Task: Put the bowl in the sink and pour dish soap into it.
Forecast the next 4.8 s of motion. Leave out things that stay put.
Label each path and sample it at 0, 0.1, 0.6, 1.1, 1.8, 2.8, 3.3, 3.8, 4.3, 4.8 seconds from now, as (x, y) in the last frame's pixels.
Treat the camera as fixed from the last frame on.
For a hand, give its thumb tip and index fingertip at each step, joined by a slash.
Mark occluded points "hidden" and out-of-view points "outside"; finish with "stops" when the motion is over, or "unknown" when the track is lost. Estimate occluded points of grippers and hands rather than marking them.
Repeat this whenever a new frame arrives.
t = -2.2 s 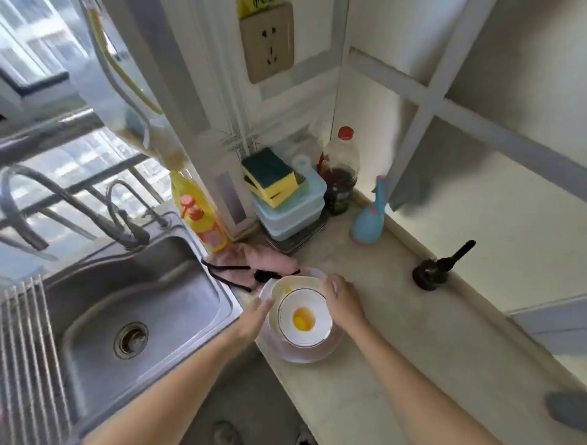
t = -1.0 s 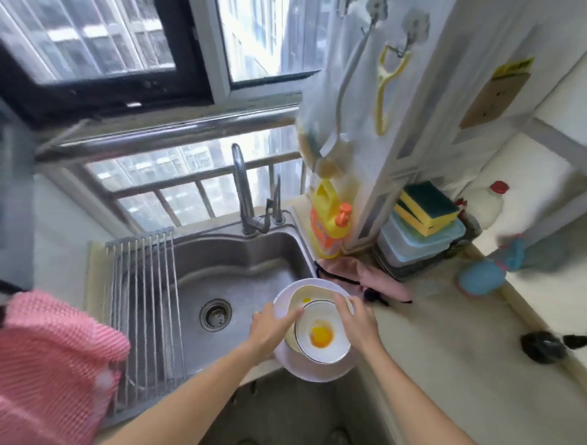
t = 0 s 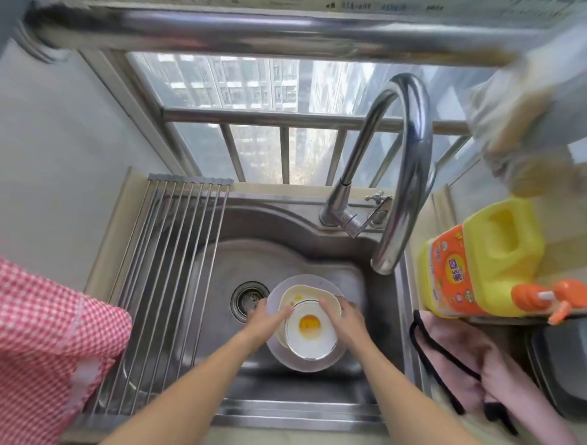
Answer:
yellow dish soap bottle with orange pump: (486, 264) (486, 264) (486, 264) (486, 264) (486, 264) (468, 260) (441, 300) (284, 328) (162, 290) (211, 295)
chrome faucet lever handle: (369, 218) (369, 218) (369, 218) (369, 218) (381, 218) (369, 224) stops
left hand: (294, 304)/(271, 297) (295, 307)/(272, 300) (291, 320)/(270, 306) (289, 306)/(296, 294) (290, 285)/(302, 278) (321, 291)/(341, 287) (365, 313)/(380, 263) (260, 300)/(264, 296) (124, 273)/(115, 263) (202, 282)/(266, 243)
right hand: (320, 298)/(326, 299) (320, 299)/(327, 301) (326, 308)/(337, 304) (355, 303)/(350, 302) (377, 216)/(370, 225) (438, 277)/(479, 287) (442, 342)/(470, 313) (312, 356)/(314, 304) (189, 302)/(204, 260) (232, 297)/(253, 256)

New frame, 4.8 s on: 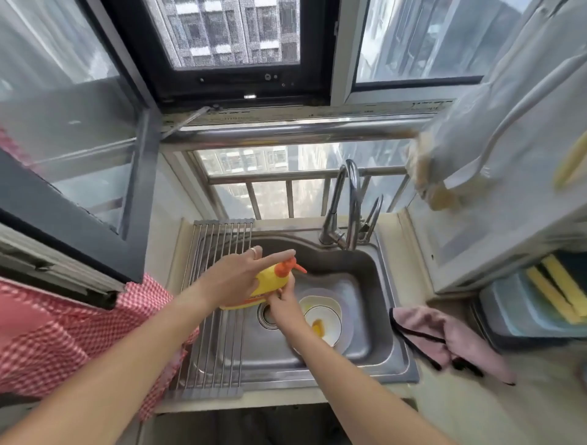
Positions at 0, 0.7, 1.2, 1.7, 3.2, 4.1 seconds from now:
yellow dish soap bottle with orange pump: (260, 284) (292, 278) (276, 295) (271, 301) (274, 305) (277, 306)
left hand: (257, 274)/(292, 246) (290, 279)/(316, 242) (273, 308)/(279, 268) (288, 274)/(277, 292) (289, 284)/(275, 311) (284, 278)/(276, 309)
right hand: (270, 289)/(280, 262) (293, 289)/(305, 267) (268, 311)/(276, 288) (264, 312)/(281, 292) (304, 334)/(299, 333) (343, 342)/(342, 345)

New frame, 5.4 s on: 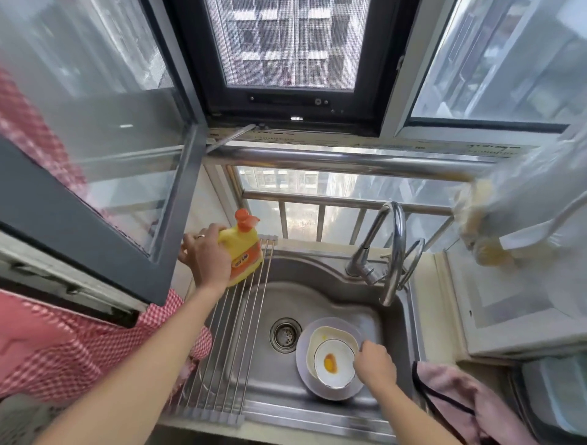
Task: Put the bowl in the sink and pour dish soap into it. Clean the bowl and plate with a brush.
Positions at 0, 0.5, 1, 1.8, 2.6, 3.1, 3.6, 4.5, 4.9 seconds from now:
white long-handled dish brush: (550, 227) (550, 227) (550, 227) (550, 227) (550, 227) (550, 227) (550, 227) outside outside
chrome faucet lever handle: (379, 277) (379, 277) (379, 277) (391, 279) (394, 283) (390, 281) (384, 275) stops
left hand: (214, 244)/(226, 232) (208, 248)/(222, 231) (213, 253)/(214, 224) (280, 325)/(296, 331) (289, 336)/(305, 339) (292, 337)/(308, 340) (308, 332)/(323, 340) (342, 306)/(351, 313) (335, 322)/(337, 328)
right hand: (366, 355)/(362, 356) (360, 351)/(357, 352) (367, 352)/(362, 354) (390, 270)/(390, 275) (399, 282)/(393, 279) (393, 272)/(389, 276) (410, 291)/(403, 284) (562, 224)/(569, 202) (583, 205)/(567, 208)

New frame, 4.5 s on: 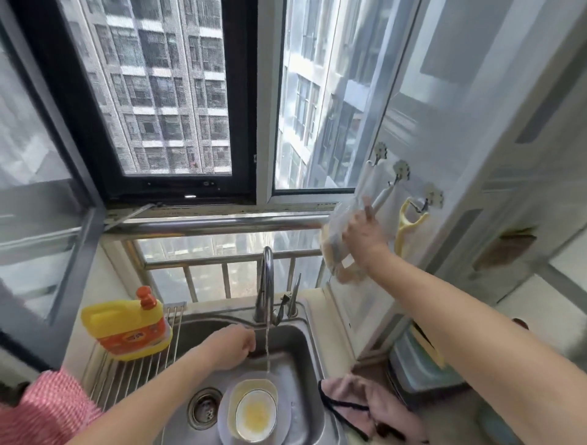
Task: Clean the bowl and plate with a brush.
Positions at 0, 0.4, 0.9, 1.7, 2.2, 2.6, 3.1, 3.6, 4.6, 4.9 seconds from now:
small white bowl with dark rim: (255, 415) (255, 415) (255, 415) (255, 415) (255, 415) (255, 415) (255, 415) (259, 403) (255, 403) (254, 402)
white long-handled dish brush: (369, 216) (370, 221) (334, 199) (358, 210) (363, 216) (335, 293) (278, 424) (288, 408) (289, 399) (272, 412)
left hand: (244, 342)/(253, 347) (239, 358)/(243, 365) (214, 403)/(217, 406) (211, 388)/(217, 395) (221, 383)/(226, 386) (223, 390)/(230, 398) (218, 431)/(228, 429) (249, 427)/(246, 432) (235, 418)/(233, 421) (235, 417)/(233, 418)
right hand: (357, 242)/(359, 230) (361, 230)/(359, 233) (327, 202)/(323, 205) (351, 220)/(347, 222) (354, 218)/(350, 217) (334, 292)/(337, 288) (279, 421)/(272, 420) (291, 444)/(282, 421) (288, 434)/(279, 415) (270, 408)/(265, 410)

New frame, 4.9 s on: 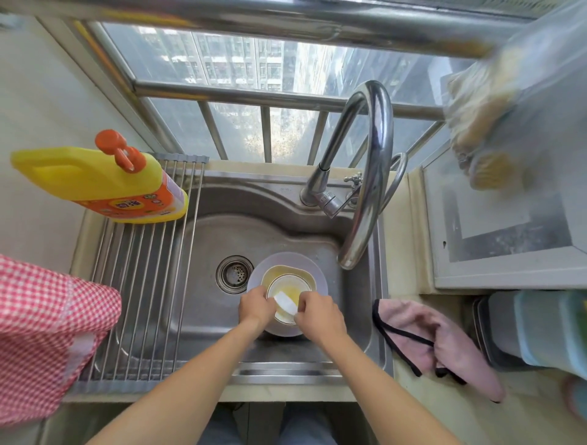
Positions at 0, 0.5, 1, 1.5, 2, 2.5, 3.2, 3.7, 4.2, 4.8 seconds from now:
white long-handled dish brush: (310, 317) (316, 317) (321, 306) (333, 310) (332, 298) (314, 316) (328, 289) (333, 312) (321, 317) (329, 309)
left hand: (266, 301)/(264, 305) (266, 304)/(265, 308) (264, 300)/(261, 306) (270, 290)/(271, 295) (271, 288)/(272, 291) (266, 287)/(263, 296) (265, 294)/(279, 275) (273, 298)/(277, 277) (260, 294)/(275, 275) (270, 297)/(275, 279)
right hand: (309, 312)/(301, 311) (312, 309)/(304, 306) (310, 308)/(304, 300) (319, 308)/(314, 305) (319, 304)/(313, 299) (313, 314)/(307, 315) (324, 321)/(315, 309) (324, 301)/(314, 295) (319, 319)/(308, 311) (318, 306)/(312, 299)

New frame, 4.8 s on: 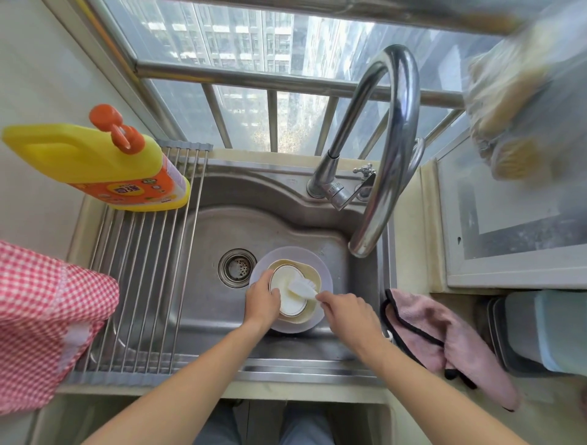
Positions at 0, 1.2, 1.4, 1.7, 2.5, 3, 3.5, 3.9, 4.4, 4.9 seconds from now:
white long-handled dish brush: (334, 306) (319, 316) (325, 305) (329, 303) (313, 320) (315, 320) (310, 325) (313, 324) (310, 320) (322, 319)
left hand: (273, 292)/(279, 273) (275, 293)/(286, 272) (279, 287)/(285, 268) (269, 287)/(283, 267) (263, 283)/(278, 272) (274, 301)/(281, 276) (263, 288)/(282, 273) (265, 289)/(285, 274) (266, 304)/(283, 275) (263, 284)/(277, 263)
right hand: (323, 302)/(316, 295) (317, 313)/(311, 312) (320, 304)/(314, 297) (322, 301)/(314, 296) (312, 318)/(303, 315) (312, 318)/(304, 316) (306, 321)/(297, 318) (310, 325)/(301, 321) (310, 319)/(300, 317) (322, 317)/(312, 312)

